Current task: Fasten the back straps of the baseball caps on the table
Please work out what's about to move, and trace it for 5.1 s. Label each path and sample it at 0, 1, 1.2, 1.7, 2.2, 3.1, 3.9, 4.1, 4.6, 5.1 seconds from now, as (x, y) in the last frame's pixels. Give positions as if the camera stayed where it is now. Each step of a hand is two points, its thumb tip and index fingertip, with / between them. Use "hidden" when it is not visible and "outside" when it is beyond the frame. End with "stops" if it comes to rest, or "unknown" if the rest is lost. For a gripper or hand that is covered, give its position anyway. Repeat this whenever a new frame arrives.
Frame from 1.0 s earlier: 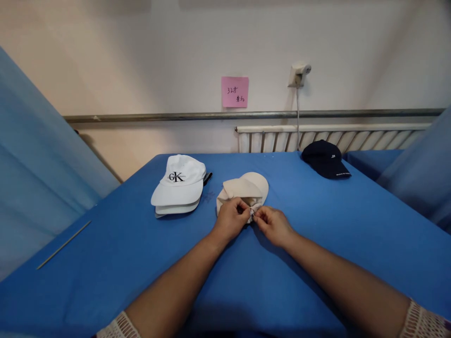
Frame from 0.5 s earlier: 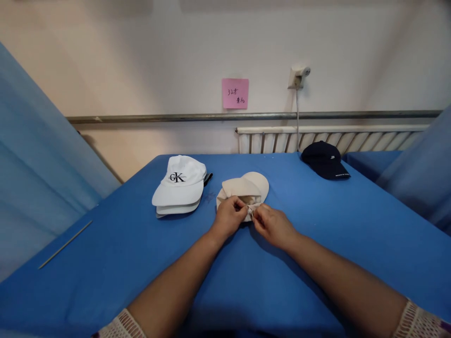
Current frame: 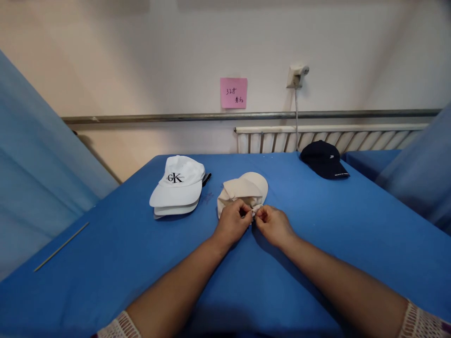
right hand: (258, 217)/(257, 219) (257, 219)/(257, 222) (255, 221)/(255, 223) (257, 217)/(258, 219) (256, 218)/(258, 221) (259, 213)/(262, 217) (262, 212)/(259, 212) (262, 213)/(258, 208) (262, 213)/(259, 208) (266, 215)/(261, 215)

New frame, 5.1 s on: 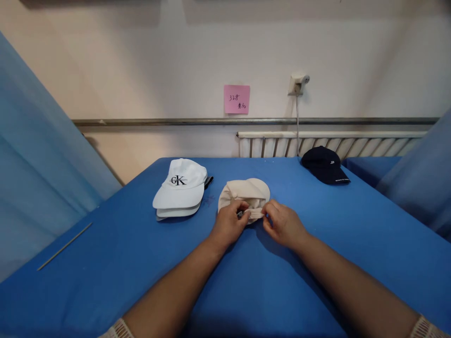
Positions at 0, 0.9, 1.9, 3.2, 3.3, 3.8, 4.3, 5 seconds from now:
beige baseball cap: (244, 195) (245, 196) (246, 195) (253, 204) (254, 204) (250, 214) (252, 217) (255, 214)
left hand: (248, 213)/(250, 210) (251, 219)/(254, 214) (246, 223)/(254, 221) (244, 206)/(238, 196) (243, 205)/(239, 197) (243, 202)/(237, 198) (250, 207)/(245, 203) (241, 222)/(241, 224)
right hand: (268, 219)/(263, 218) (261, 225)/(256, 215) (264, 218)/(265, 216) (258, 229)/(258, 230) (258, 229)/(259, 232) (259, 219)/(265, 223) (261, 222)/(266, 220) (266, 217)/(273, 227)

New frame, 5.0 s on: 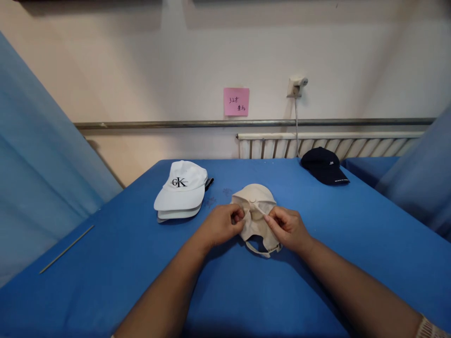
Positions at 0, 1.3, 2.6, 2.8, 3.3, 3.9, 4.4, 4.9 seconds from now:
beige baseball cap: (255, 215) (248, 214) (241, 218) (234, 216) (227, 216) (265, 216) (374, 190) hidden
left hand: (242, 223)/(242, 225) (229, 206)/(229, 210) (219, 217)/(218, 218) (208, 206)/(208, 206) (190, 198)/(192, 195) (201, 200)/(202, 198) (227, 213)/(228, 214) (234, 223)/(235, 227)
right hand: (267, 218)/(273, 227) (263, 229)/(270, 235) (269, 207)/(270, 206) (276, 203)/(277, 199) (254, 192)/(259, 198) (307, 211)/(311, 217) (408, 226)/(417, 234) unknown

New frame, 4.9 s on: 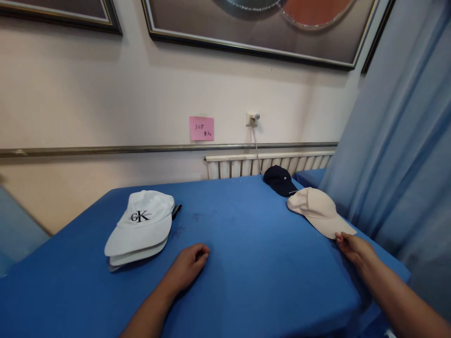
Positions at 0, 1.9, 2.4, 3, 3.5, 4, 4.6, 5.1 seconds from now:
white CK baseball cap: (142, 221) (142, 221) (142, 221) (145, 221) (209, 218) (227, 224) (231, 227) (223, 223)
left hand: (209, 254)/(210, 257) (210, 265)/(215, 264) (168, 239)/(163, 233) (142, 239)/(101, 244) (177, 227)/(168, 220) (221, 188)/(218, 185) (218, 235)/(216, 233) (203, 224)/(202, 220)

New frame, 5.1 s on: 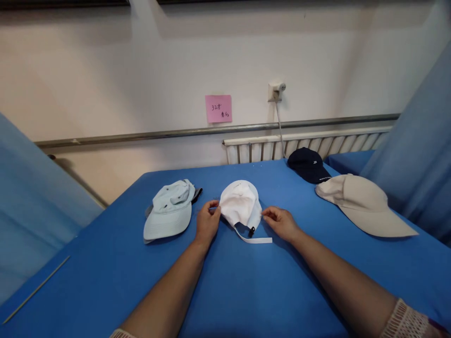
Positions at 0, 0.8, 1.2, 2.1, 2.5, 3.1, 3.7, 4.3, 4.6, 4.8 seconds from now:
left hand: (220, 206)/(219, 202) (248, 233)/(255, 226) (248, 236)/(257, 232) (252, 248)/(255, 249) (245, 244)/(246, 246) (247, 242)/(250, 234) (246, 229)/(249, 228) stops
right hand: (265, 217)/(261, 216) (251, 235)/(254, 228) (258, 227)/(258, 229) (258, 234)/(253, 228) (255, 229)/(254, 229) (258, 230)/(256, 232) (258, 224)/(261, 222) stops

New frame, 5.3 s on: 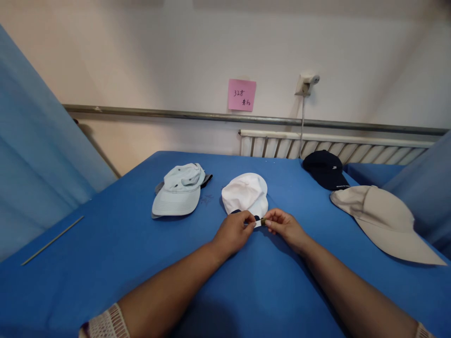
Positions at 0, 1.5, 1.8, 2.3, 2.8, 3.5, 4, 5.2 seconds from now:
right hand: (264, 222)/(266, 221) (263, 224)/(264, 224) (261, 225)/(264, 224) (264, 222)/(266, 221) (266, 219)/(266, 220) (266, 217)/(267, 219) (265, 216)/(261, 221) (268, 214)/(269, 218)

